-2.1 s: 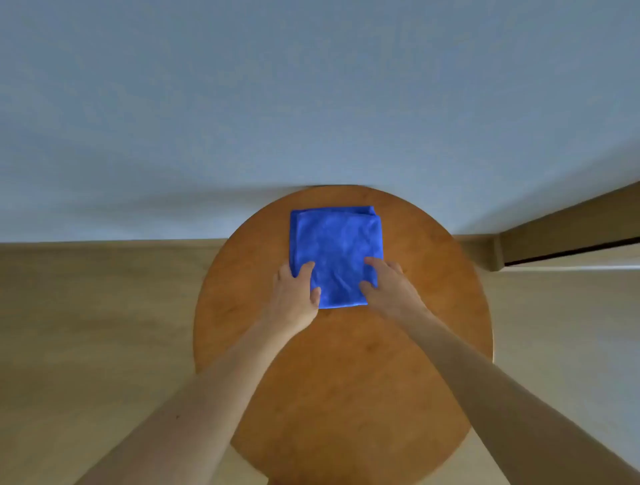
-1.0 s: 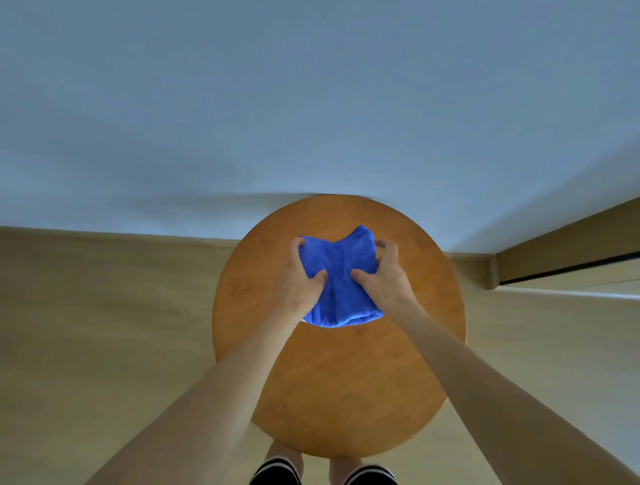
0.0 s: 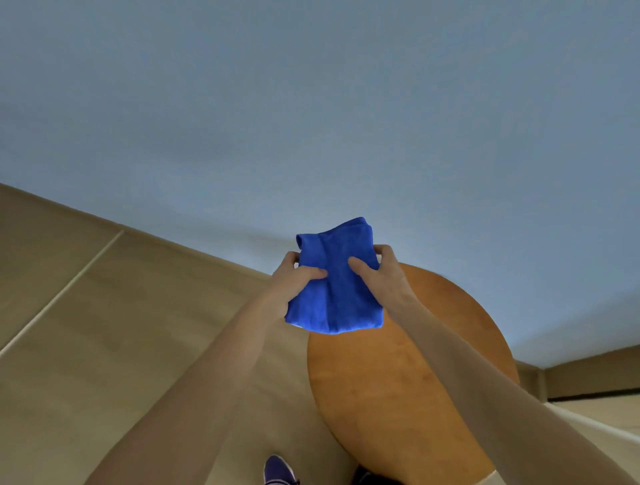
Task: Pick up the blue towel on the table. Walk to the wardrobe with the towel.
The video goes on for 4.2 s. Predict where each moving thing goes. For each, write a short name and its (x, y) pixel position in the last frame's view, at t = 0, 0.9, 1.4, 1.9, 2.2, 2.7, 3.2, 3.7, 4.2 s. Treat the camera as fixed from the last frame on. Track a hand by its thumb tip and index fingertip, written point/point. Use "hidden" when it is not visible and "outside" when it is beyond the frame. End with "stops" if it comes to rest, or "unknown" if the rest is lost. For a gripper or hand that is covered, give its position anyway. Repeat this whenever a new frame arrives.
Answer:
blue towel: (336, 280) (37, 293) outside outside outside outside outside outside outside
left hand: (324, 272)/(313, 263) outside/(7, 289) outside outside outside outside outside outside outside
right hand: (354, 261)/(367, 249) (48, 258)/(50, 248) outside outside outside outside outside outside outside

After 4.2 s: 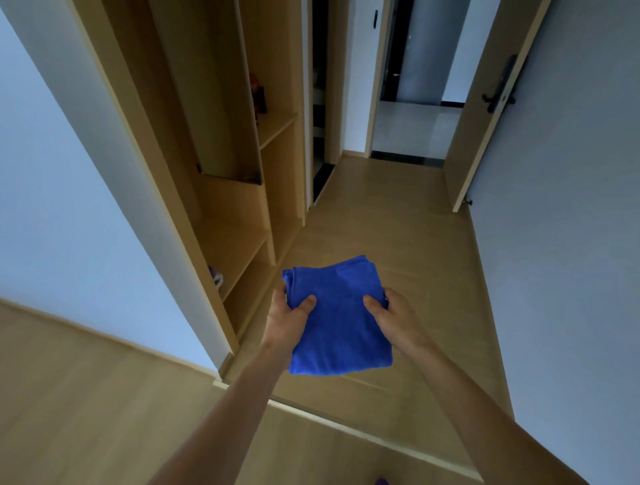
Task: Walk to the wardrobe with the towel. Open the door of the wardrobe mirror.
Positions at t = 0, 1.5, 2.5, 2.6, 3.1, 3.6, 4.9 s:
blue towel: (337, 318) (321, 178) (298, 144) (293, 144) (271, 140) (269, 137) (266, 123)
tall framed wardrobe mirror: (210, 88) (210, 88) (210, 88) (210, 88) (210, 88) (210, 88) (224, 16)
left hand: (312, 292)/(301, 283) (305, 168)/(298, 164) (282, 140)/(278, 134) (277, 140)/(274, 133) (254, 128)/(245, 126) (249, 125)/(250, 116) (252, 103)/(246, 98)
right hand: (365, 294)/(366, 299) (333, 167)/(332, 168) (301, 134)/(298, 131) (296, 133)/(293, 131) (275, 132)/(270, 130) (268, 129)/(261, 126) (250, 102)/(245, 101)

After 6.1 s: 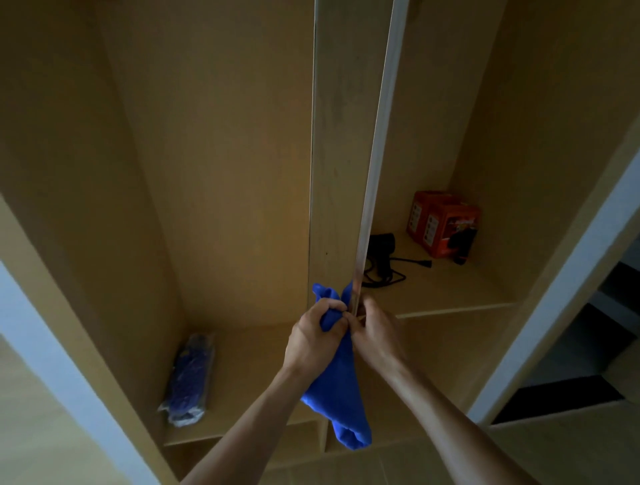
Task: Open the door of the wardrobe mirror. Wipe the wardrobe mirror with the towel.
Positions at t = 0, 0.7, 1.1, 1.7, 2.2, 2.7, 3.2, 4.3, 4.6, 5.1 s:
blue towel: (339, 378) (372, 424) (383, 438) (419, 418) (431, 397) (436, 381) (436, 373) (430, 332) (433, 325) (411, 277)
tall framed wardrobe mirror: (347, 160) (371, 179) (376, 195) (383, 190) (375, 186) (364, 189) (347, 181) (362, 159) stops
left hand: (343, 317)/(348, 309) (362, 347)/(371, 342) (373, 361)/(383, 351) (414, 348)/(419, 327) (425, 334)/(429, 311) (426, 322)/(430, 299) (423, 318)/(428, 284) (413, 292)/(411, 262) (402, 283)/(386, 249) (381, 252)/(344, 202)
right hand: (347, 309)/(350, 305) (366, 340)/(365, 331) (376, 346)/(375, 340) (415, 333)/(410, 331) (426, 319)/(418, 313) (431, 316)/(424, 304) (433, 313)/(430, 280) (451, 290)/(435, 277) (449, 291)/(455, 275) (439, 254)/(430, 242)

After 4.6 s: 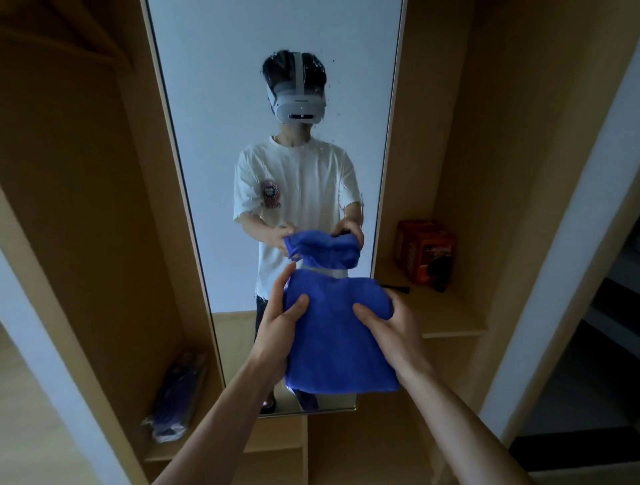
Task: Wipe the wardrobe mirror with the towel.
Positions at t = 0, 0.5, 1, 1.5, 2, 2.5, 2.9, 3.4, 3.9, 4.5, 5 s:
blue towel: (336, 333) (300, 286) (265, 229) (239, 141) (215, 108) (212, 99) (215, 77) (231, 49) (229, 12) outside outside
tall framed wardrobe mirror: (285, 200) (285, 200) (285, 200) (285, 200) (285, 200) (285, 200) (285, 200) (285, 200) (285, 200) (289, 130) (291, 128)
left hand: (308, 293)/(298, 264) (275, 264)/(245, 223) (225, 185)/(207, 147) (192, 88)/(215, 70) (158, 46)/(170, 17) (150, 55)/(176, 55) (190, 45)/(201, 27) (195, 32)/(208, 5) (177, 15)/outside outside outside
right hand: (354, 304)/(366, 290) (319, 266)/(322, 257) (272, 205)/(290, 194) (224, 99)/(219, 90) (216, 60)/(198, 60) (222, 59)/(208, 48) (224, 42)/(207, 41) (218, 18)/(198, 26) (221, 1)/outside outside outside

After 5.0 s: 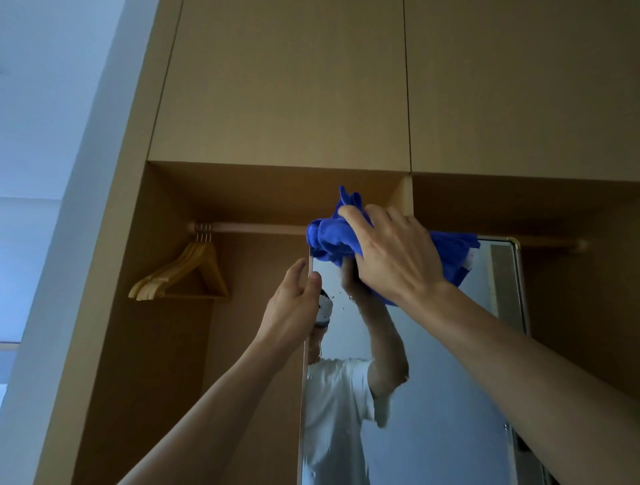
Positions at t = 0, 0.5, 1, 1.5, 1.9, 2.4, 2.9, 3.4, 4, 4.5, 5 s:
blue towel: (385, 245) (382, 262) (383, 248) (389, 303) (388, 314) (392, 287) (393, 257) (403, 242) (386, 331) (400, 318) (420, 299)
tall framed wardrobe mirror: (418, 400) (420, 398) (420, 394) (418, 399) (418, 393) (419, 388) (424, 388) (420, 392) (421, 398) stops
left hand: (317, 268)/(309, 256) (297, 286)/(320, 284) (298, 299)/(317, 281) (295, 292)/(320, 286) (295, 290)/(323, 288) (294, 287)/(323, 288) (294, 282)/(321, 282) (294, 285)/(330, 286) (299, 289)/(323, 301) (309, 288)/(324, 302) (321, 291)/(324, 270)
right hand: (356, 249)/(352, 212) (331, 276)/(330, 257) (342, 248)/(322, 231) (341, 313)/(327, 298) (342, 329)/(326, 315) (341, 298)/(326, 279) (348, 260)/(328, 237) (368, 259)/(341, 227) (354, 349)/(326, 319) (364, 334)/(343, 320) (384, 307)/(365, 287)

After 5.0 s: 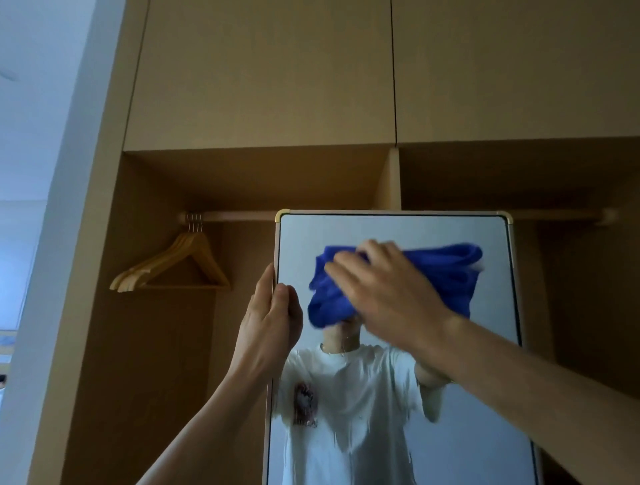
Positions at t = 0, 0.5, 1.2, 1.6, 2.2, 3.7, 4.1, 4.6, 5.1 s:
blue towel: (396, 282) (396, 268) (413, 319) (412, 307) (409, 307) (437, 257) (439, 304) (442, 326) (460, 298)
left hand: (284, 276)/(289, 253) (277, 279)/(278, 256) (289, 291)/(275, 261) (300, 290)/(276, 260) (303, 294)/(309, 269) (314, 295)/(280, 265) (316, 300)/(280, 270) (313, 305)/(275, 274) (319, 299)/(282, 273)
right hand: (357, 292)/(336, 270) (358, 275)/(339, 257) (383, 330)/(356, 303) (369, 328)/(362, 292) (384, 314)/(360, 288) (405, 263)/(389, 238) (407, 311)/(389, 290) (414, 333)/(391, 314) (424, 312)/(410, 281)

